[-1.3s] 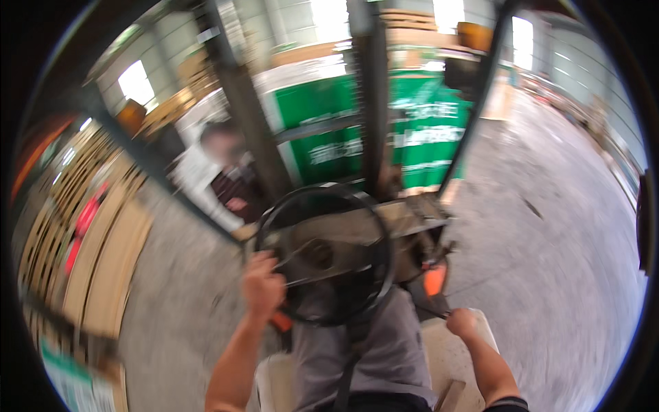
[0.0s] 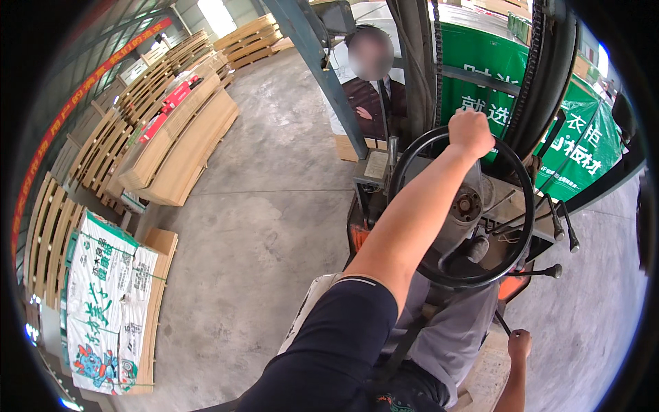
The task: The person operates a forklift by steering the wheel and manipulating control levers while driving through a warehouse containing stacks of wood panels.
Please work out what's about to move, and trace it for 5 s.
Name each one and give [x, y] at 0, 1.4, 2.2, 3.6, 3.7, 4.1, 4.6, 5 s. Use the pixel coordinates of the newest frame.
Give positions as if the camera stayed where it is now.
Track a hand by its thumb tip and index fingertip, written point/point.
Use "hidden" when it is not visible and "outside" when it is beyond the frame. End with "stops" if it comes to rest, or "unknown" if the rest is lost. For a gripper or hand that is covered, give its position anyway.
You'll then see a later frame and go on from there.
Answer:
black steering wheel: [462, 206] [408, 106] [408, 107] [400, 102] [398, 101] [390, 91] [386, 74] [395, 64]
black gear shift lever: [506, 327] [475, 275] hidden hidden hidden hidden hidden [461, 170]
knobbed hydraulic lift lever: [554, 218] [554, 218] [554, 218] [486, 127] [483, 124] [469, 118] [455, 107] [457, 103]
left hand: [484, 134]/[480, 128] [410, 159]/[421, 156] [466, 95]/[473, 93] [368, 91]/[373, 87] [370, 85]/[375, 80] [370, 73]/[376, 69] [363, 80]/[368, 77] [397, 83]/[405, 81]
right hand: [515, 334]/[515, 334] [491, 255]/[491, 251] [501, 196]/[502, 194] [489, 137]/[495, 134] [486, 134]/[491, 132] [468, 126]/[475, 125] [451, 111]/[459, 109] [447, 99]/[456, 96]

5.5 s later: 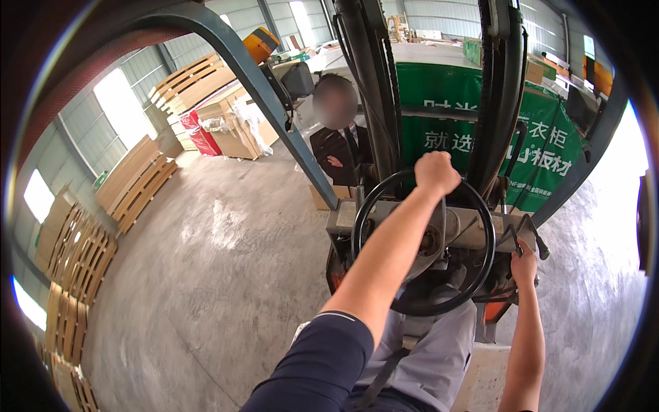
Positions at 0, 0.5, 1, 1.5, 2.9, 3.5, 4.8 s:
black steering wheel: [423, 241] [421, 204] [416, 184] [412, 177] [410, 166] [416, 175] [421, 189]
knobbed hydraulic lift lever: [516, 241] [502, 205] [490, 188] [480, 174] [482, 169] [486, 172] [491, 178]
left hand: [450, 170]/[447, 160] [384, 182]/[385, 174] [435, 230]/[441, 223] [453, 140]/[450, 136] [375, 161]/[377, 154] [376, 171]/[379, 163] [441, 239]/[447, 230]
right hand: [516, 253]/[520, 238] [506, 217]/[508, 205] [497, 200]/[498, 190] [491, 188]/[491, 179] [488, 182]/[489, 173] [489, 185]/[490, 177] [495, 189]/[496, 180]

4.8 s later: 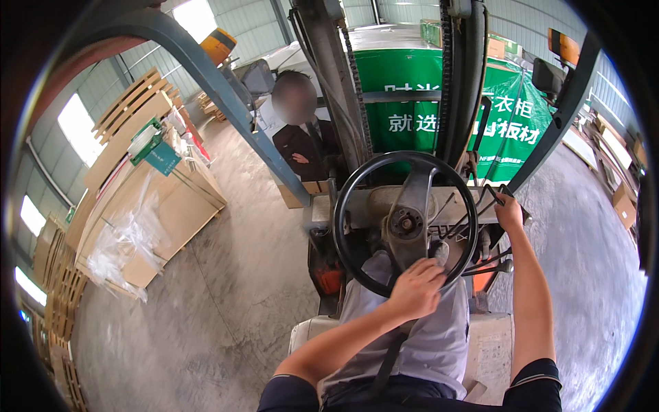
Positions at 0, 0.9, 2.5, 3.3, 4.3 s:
black steering wheel: [406, 225] [412, 265] [394, 291] [356, 297] [375, 235]
knobbed hydraulic lift lever: [495, 196] [505, 218] [504, 232] [494, 240] [487, 204]
left hand: [434, 289]/[442, 277] [343, 263]/[345, 246] [442, 347]/[454, 342] [348, 350]/[355, 346] [436, 289]/[449, 278]
right hand: [497, 206]/[498, 194] [511, 236]/[509, 219] [507, 247]/[507, 230] [492, 253]/[496, 237] [490, 215]/[490, 202]

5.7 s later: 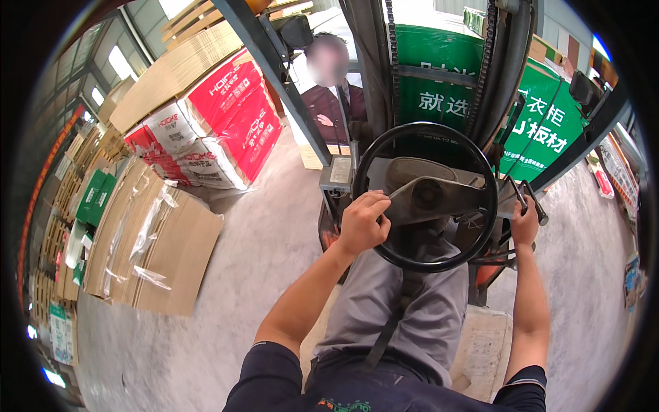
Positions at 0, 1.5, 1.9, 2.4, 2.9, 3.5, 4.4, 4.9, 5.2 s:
black steering wheel: [424, 197] [429, 195] [431, 196] [428, 196] [430, 197] [432, 196] [431, 195] [433, 202] [442, 211]
knobbed hydraulic lift lever: [519, 198] [528, 170] [529, 199] stops
knobbed hydraulic tilt lever: [536, 205] [536, 205] [531, 204] [533, 163] [536, 165] [540, 170] [540, 205] [538, 168] [535, 164]
left hand: [382, 214]/[389, 203] [365, 211]/[374, 197] [367, 217]/[377, 203] [368, 220]/[378, 205] [368, 218]/[376, 204] [368, 216]/[376, 203] [361, 216]/[370, 203] [380, 249]/[391, 236] [411, 276]/[424, 266]
right hand: [521, 200]/[526, 195] [526, 177]/[535, 177] [548, 216]/[559, 210] [550, 167]/[555, 165] [550, 169]/[556, 165] [551, 177]/[557, 172] [504, 298]/[507, 300] [555, 173]/[552, 172] [555, 166]/[552, 165]

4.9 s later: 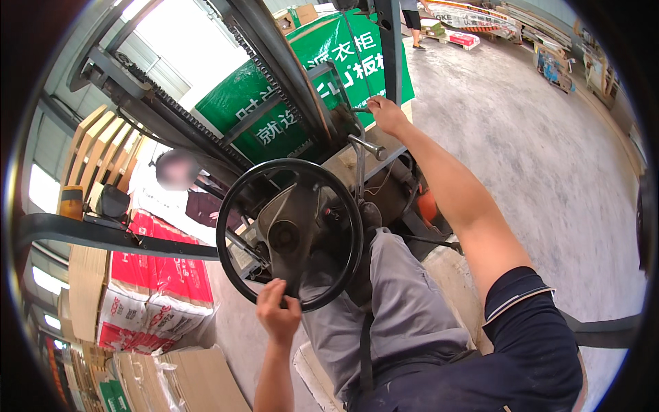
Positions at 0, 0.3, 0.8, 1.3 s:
black steering wheel: [289, 235] [293, 239] [335, 236] [429, 190]
knobbed hydraulic tilt lever: [362, 109] [358, 108] [385, 107] [423, 94]
left hand: [287, 297]/[284, 283] [317, 296]/[317, 283] [333, 306]/[331, 292] [438, 271]/[431, 251]
right hand: [369, 103]/[369, 102] [365, 97]/[366, 97] [391, 95]/[390, 95] [435, 89]/[428, 91]

